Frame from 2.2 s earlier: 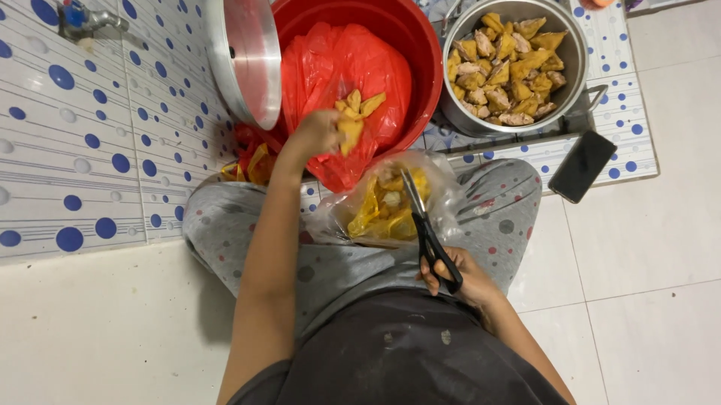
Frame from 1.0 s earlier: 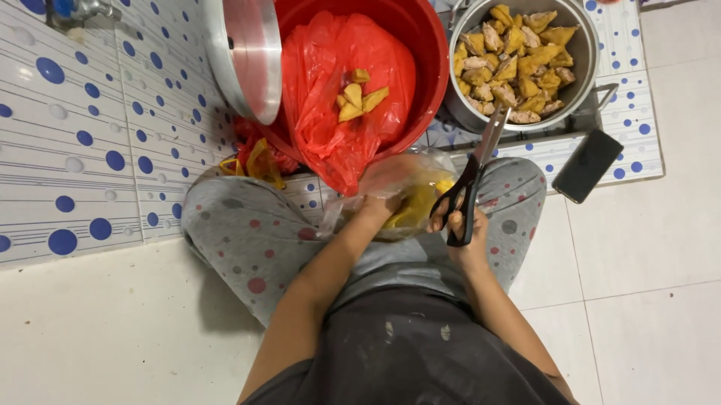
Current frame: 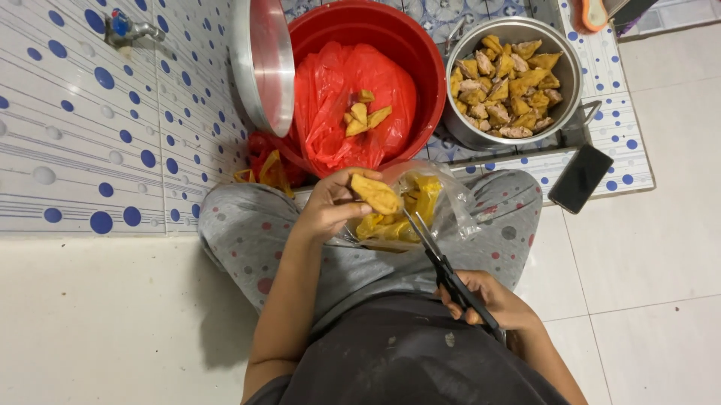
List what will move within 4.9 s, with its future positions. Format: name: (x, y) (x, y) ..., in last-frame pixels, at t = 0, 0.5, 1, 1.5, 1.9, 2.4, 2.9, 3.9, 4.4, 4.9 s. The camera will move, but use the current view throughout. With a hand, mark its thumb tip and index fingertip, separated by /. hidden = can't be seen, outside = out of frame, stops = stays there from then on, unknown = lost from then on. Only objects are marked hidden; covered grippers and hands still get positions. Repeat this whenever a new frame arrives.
black-handled scissors: (440, 266) (430, 259) (431, 247) (432, 239) (428, 232) (448, 229) (477, 217) (450, 233) (434, 252) (436, 252)
fried tofu triangle: (375, 194) (387, 187) (400, 185) (409, 191) (393, 191) (364, 116) (379, 84) stops
fried tofu triangle: hidden hidden hidden hidden hidden hidden hidden (401, 196) (391, 179) (401, 179)
left hand: (371, 211)/(377, 176) (379, 201)/(383, 175) (394, 202)/(398, 180) (404, 207)/(408, 189) (386, 196)/(391, 178) (363, 114)/(355, 97) (421, 202)/(422, 201) (393, 199)/(397, 182) (383, 180)/(387, 167) (394, 181)/(395, 165)
right hand: (466, 321)/(448, 307) (457, 308)/(443, 304) (456, 297)/(438, 294) (444, 286)/(436, 288) (443, 271)/(441, 284) (466, 266)/(443, 270) (487, 257)/(455, 258) (467, 276)/(448, 278) (454, 296)/(443, 299) (454, 292)/(448, 299)

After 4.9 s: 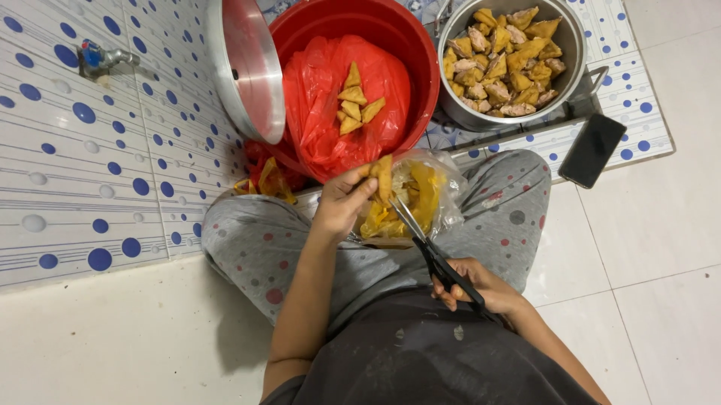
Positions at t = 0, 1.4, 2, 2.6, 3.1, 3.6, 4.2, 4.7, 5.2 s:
black-handled scissors: (427, 247) (432, 229) (429, 223) (464, 215) (468, 220) (453, 227) (423, 259) (422, 258) (422, 239)
fried tofu triangle: (383, 178) (406, 176) (364, 162) (344, 108) stops
fried tofu triangle: hidden hidden hidden hidden hidden (373, 207) (373, 187) (375, 189) (391, 187)
left hand: (377, 180)/(377, 162) (397, 185)/(400, 168) (362, 163)/(364, 153) (410, 213)/(412, 213) (395, 209)/(392, 206) (371, 207)/(369, 192) (361, 190)/(366, 171) (366, 192)/(367, 165) (389, 198)/(387, 173)
right hand: (447, 288)/(445, 294) (447, 270)/(436, 275) (451, 253)/(442, 272) (475, 257)/(453, 263) (481, 263)/(457, 267) (471, 272)/(455, 276) (454, 310)/(439, 304) (452, 307)/(445, 304) (445, 292)/(435, 291)

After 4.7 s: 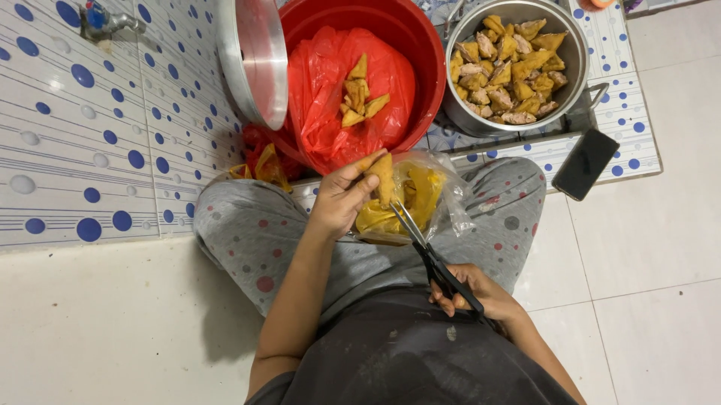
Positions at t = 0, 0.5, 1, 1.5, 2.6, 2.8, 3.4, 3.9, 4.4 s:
black-handled scissors: (426, 251) (426, 232) (433, 231) (435, 225) (466, 218) (484, 219) (511, 216) (493, 225) (453, 248)
clear plastic bag with yellow bag inside: (403, 199) (403, 199) (403, 199) (403, 199) (400, 205) (404, 204) (407, 196) (422, 197) (422, 197)
fried tofu triangle: (383, 178) (399, 177) (406, 188) (357, 126) (399, 84) stops
fried tofu triangle: hidden hidden hidden hidden hidden hidden hidden (397, 208) (396, 173)
left hand: (376, 180)/(378, 152) (398, 187)/(398, 162) (406, 195)/(408, 170) (355, 116)/(355, 108) (403, 203)/(402, 209) (433, 198)/(433, 203) (421, 208)/(422, 199) (388, 210)/(384, 180) (393, 181)/(388, 148)
right hand: (453, 300)/(444, 298) (445, 287)/(434, 285) (453, 274)/(439, 279) (450, 267)/(437, 270) (467, 260)/(451, 260) (484, 263)/(463, 262) (511, 260)/(486, 258) (507, 272)/(487, 262) (476, 294)/(461, 291)

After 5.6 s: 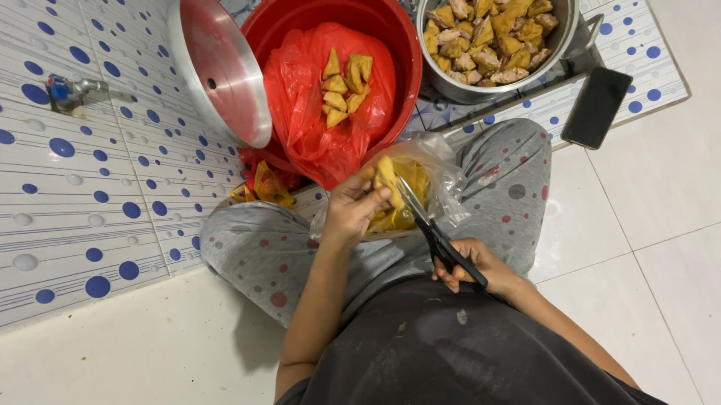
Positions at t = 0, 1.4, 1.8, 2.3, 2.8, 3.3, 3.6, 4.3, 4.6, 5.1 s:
black-handled scissors: (430, 231) (585, 115) (604, 115) (512, 169) (535, 165) (428, 231) (399, 233) (392, 221) (401, 217) (403, 216)
clear plastic bag with yellow bag inside: (400, 189) (400, 189) (394, 205) (395, 193) (396, 205) stops
fried tofu triangle: (388, 180) (334, 113) stops
fried tofu triangle: hidden hidden hidden hidden (382, 206) (344, 171) (341, 167) (336, 171) (338, 174) (349, 182)
left hand: (384, 192)/(375, 166) (392, 234)/(398, 235) (391, 216)/(388, 207) (394, 201)/(388, 191) (383, 212)/(375, 196) (339, 180)/(338, 169) (339, 171)/(339, 165) (346, 179)/(341, 168) (352, 177)/(348, 166) (360, 189)/(357, 174)
right hand: (448, 272)/(443, 272) (581, 148)/(592, 148) (584, 145)/(592, 142) (490, 174)/(492, 175) (498, 179)/(501, 180) (456, 292)/(438, 273) (422, 280)/(416, 277) (416, 261)/(407, 263) (415, 253)/(416, 259) (418, 247)/(419, 257)

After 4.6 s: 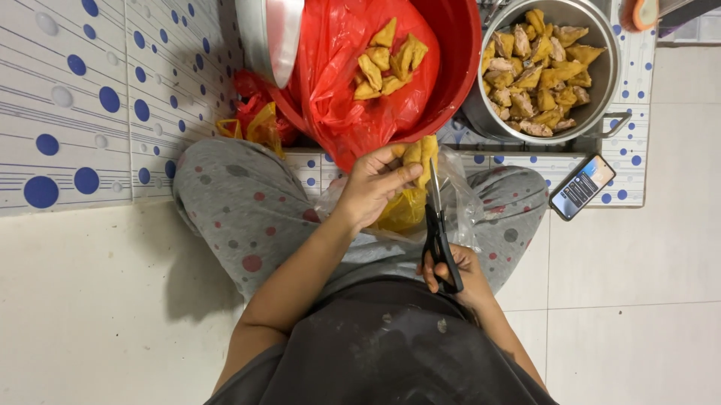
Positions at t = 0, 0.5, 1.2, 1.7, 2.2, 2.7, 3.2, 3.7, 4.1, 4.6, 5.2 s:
black-handled scissors: (436, 223) (439, 222) (444, 224) (480, 221) (485, 227) (447, 248) (434, 249) (435, 241) (436, 233) (444, 236) (438, 232)
clear plastic bag with yellow bag inside: (403, 202) (403, 202) (403, 202) (400, 194) (397, 188) (441, 202) stops
fried tofu triangle: (421, 158) (417, 168) (379, 61) (414, 61) stops
fried tofu triangle: hidden hidden hidden hidden hidden (404, 151) (407, 159) (420, 161) (430, 172) (430, 186) (380, 111)
left hand: (424, 165)/(422, 150) (415, 178)/(418, 159) (384, 58)/(377, 34) (396, 182)/(392, 178) (398, 180)/(391, 160) (382, 157)/(392, 134) (390, 159)/(399, 133) (408, 164)/(417, 134) (414, 177)/(423, 150) (417, 187)/(427, 161) (374, 107)/(377, 97)
right hand: (441, 268)/(429, 269) (448, 263)/(434, 268) (459, 276)/(439, 268) (491, 269)/(448, 262) (495, 279)/(455, 268) (467, 307)/(437, 292) (452, 302)/(433, 294) (455, 296)/(432, 288) (443, 282)/(430, 281) (459, 281)/(437, 287) (446, 278)/(431, 281)

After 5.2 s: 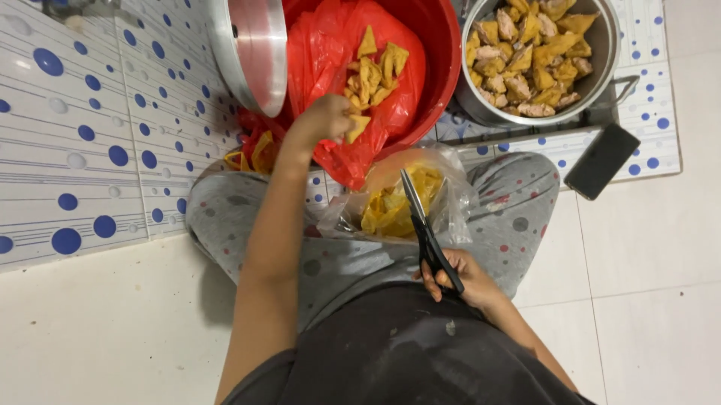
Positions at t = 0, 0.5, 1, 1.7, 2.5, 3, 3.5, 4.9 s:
black-handled scissors: (422, 228) (461, 213) (481, 212) (475, 213) (438, 235) (416, 237) (420, 232) (432, 221)
fried tofu triangle: (356, 127) (395, 26) stops
fried tofu triangle: hidden hidden hidden hidden (369, 143) (376, 149) (384, 150) (356, 105)
left hand: (353, 125)/(356, 116) (395, 137)/(405, 158) (419, 212)/(418, 210) (411, 182)/(409, 184) (360, 157)/(362, 128) (370, 158)/(373, 139) (383, 163)/(386, 143) (351, 108)/(350, 92)
right hand: (434, 271)/(426, 277) (466, 259)/(447, 261) (487, 258)/(460, 263) (484, 261)/(460, 262) (461, 296)/(436, 282) (438, 289)/(426, 284) (443, 286)/(424, 278) (453, 265)/(428, 271)

